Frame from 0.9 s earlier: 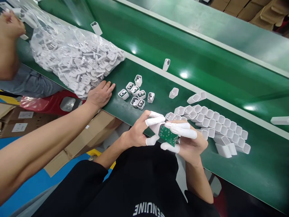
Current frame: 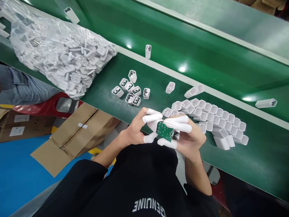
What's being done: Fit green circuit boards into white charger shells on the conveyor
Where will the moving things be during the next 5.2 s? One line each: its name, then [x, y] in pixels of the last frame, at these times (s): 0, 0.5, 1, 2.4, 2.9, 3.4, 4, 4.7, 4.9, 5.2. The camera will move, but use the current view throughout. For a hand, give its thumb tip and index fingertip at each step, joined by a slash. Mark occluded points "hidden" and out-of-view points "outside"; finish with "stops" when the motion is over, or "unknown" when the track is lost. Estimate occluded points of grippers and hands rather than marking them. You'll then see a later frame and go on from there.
white charger shell: [154, 125] [155, 124] [158, 120] hidden hidden hidden hidden [189, 48] [188, 45] [192, 25]
green circuit board: [165, 131] [163, 129] [160, 121] hidden hidden hidden hidden hidden hidden hidden
left hand: [159, 134]/[162, 117] [160, 140]/[162, 117] [161, 132]/[162, 115] [198, 87]/[177, 83] [232, 53]/[208, 63] [241, 81]/[215, 68] [231, 72]/[212, 73] [171, 62]/[173, 54] [175, 55]/[173, 50] [178, 63]/[179, 55]
right hand: [158, 138]/[167, 125] [156, 135]/[163, 122] [159, 135]/[161, 122] [200, 74]/[186, 77] [227, 72]/[223, 60] [250, 71]/[231, 66] [254, 61]/[218, 67] unknown

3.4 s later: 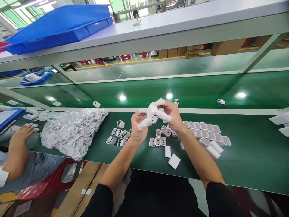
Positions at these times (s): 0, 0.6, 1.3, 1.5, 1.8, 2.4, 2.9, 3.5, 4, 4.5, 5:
white charger shell: [153, 113] [151, 115] [142, 100] [142, 99] [130, 100] stops
white charger shell: [149, 121] [149, 121] [149, 121] [149, 121] [149, 121] [153, 123] [152, 121] [150, 122] [147, 127] stops
green circuit board: [221, 102] [221, 102] [221, 102] [221, 102] [221, 102] [221, 102] [174, 103] [126, 112] [152, 128] stops
left hand: [151, 118]/[149, 111] [148, 115]/[151, 112] [144, 105]/[142, 101] [144, 100]/[142, 99] [144, 106]/[143, 102] [154, 127]/[154, 117] [153, 129]/[151, 115] [152, 127]/[149, 116] [149, 131]/[146, 118] stops
right hand: [152, 113]/[152, 109] [151, 109]/[150, 110] [227, 85]/[203, 87] [210, 85]/[194, 87] [191, 90]/[183, 89] [193, 97]/[192, 94] [185, 105]/[185, 102] [159, 114]/[159, 105] [154, 135]/[148, 120] [152, 135]/[145, 122] [151, 134]/[144, 122]

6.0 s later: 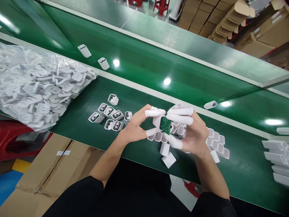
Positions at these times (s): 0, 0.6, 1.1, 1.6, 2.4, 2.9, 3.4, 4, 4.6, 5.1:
green circuit board: [166, 125] [161, 118] [161, 119] hidden hidden hidden hidden hidden hidden hidden
left hand: [159, 129]/[165, 113] [161, 130]/[163, 111] [160, 130]/[161, 114] [161, 130]/[158, 113] [174, 140]/[161, 124] [175, 137]/[162, 119] [181, 138]/[164, 121] [187, 142]/[167, 126] [191, 110]/[172, 94] [218, 118]/[192, 102]
right hand: [165, 132]/[169, 117] [161, 130]/[162, 117] [162, 124]/[164, 120] [162, 124]/[157, 120] [173, 131]/[168, 122] [177, 137]/[173, 122] [186, 136]/[178, 125] [192, 135]/[181, 124] [244, 115]/[219, 97] [250, 116]/[234, 99]

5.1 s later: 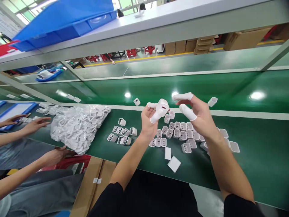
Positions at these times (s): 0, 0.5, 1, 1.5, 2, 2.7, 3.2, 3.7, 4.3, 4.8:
white charger shell: [162, 108] [163, 116] [163, 117] [160, 117] [159, 118] [151, 96] [142, 97] stops
white charger shell: [212, 102] [212, 102] [212, 102] [212, 102] [212, 102] [212, 102] [166, 99] [154, 120] [143, 140] [141, 148]
left hand: [161, 112]/[158, 108] [163, 123]/[158, 115] [164, 127]/[158, 116] [162, 127]/[158, 113] [157, 124]/[157, 116] [156, 99]/[153, 95] [163, 101]/[160, 95] unknown
right hand: [178, 106]/[174, 99] [165, 121]/[162, 113] [164, 123]/[162, 114] [162, 121]/[160, 112] [160, 122]/[159, 114] [253, 84]/[215, 89] outside/[233, 84] [182, 117]/[182, 119] [165, 119]/[164, 118] [172, 158]/[172, 151]

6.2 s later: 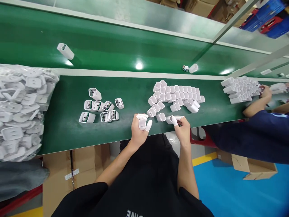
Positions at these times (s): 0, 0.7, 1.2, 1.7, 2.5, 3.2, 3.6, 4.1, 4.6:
white charger shell: [143, 124] [145, 122] [144, 121] [139, 119] [115, 127] [128, 130] [130, 130] stops
green circuit board: [185, 68] [185, 68] [185, 68] [167, 60] [80, 121] hidden hidden hidden hidden
white charger shell: [173, 120] [169, 117] [175, 107] hidden hidden hidden hidden hidden hidden
left hand: [150, 120]/[147, 121] [152, 121]/[149, 120] [150, 119]/[147, 120] [145, 121]/[141, 118] [129, 115]/[126, 119] [134, 136]/[124, 126] [137, 135]/[131, 119] stops
right hand: [172, 117]/[171, 119] [160, 123]/[169, 114] [168, 117]/[174, 110] [160, 54]/[162, 49] [138, 127]/[126, 105] [143, 135]/[140, 117] [143, 140]/[139, 122] [143, 141]/[138, 123] [142, 142]/[137, 124]

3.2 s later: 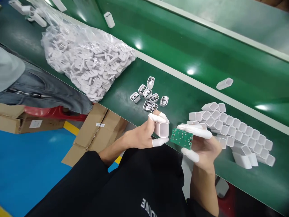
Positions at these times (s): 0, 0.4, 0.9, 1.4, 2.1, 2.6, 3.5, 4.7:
white charger shell: [162, 130] [164, 130] [165, 131] [165, 130] [165, 131] [166, 131] [168, 131] [169, 132]
left hand: [166, 139]/[166, 126] [170, 141]/[180, 126] [170, 140]/[181, 126] [170, 142]/[178, 125] [169, 144]/[176, 126] [170, 146]/[176, 124] [172, 148]/[173, 126] [174, 147]/[178, 127]
right hand: [179, 147]/[190, 131] [176, 151]/[190, 136] [174, 152]/[188, 137] [173, 152]/[187, 137] [173, 146]/[185, 133] [172, 146]/[183, 131] [168, 142]/[175, 126] [176, 149]/[187, 133]

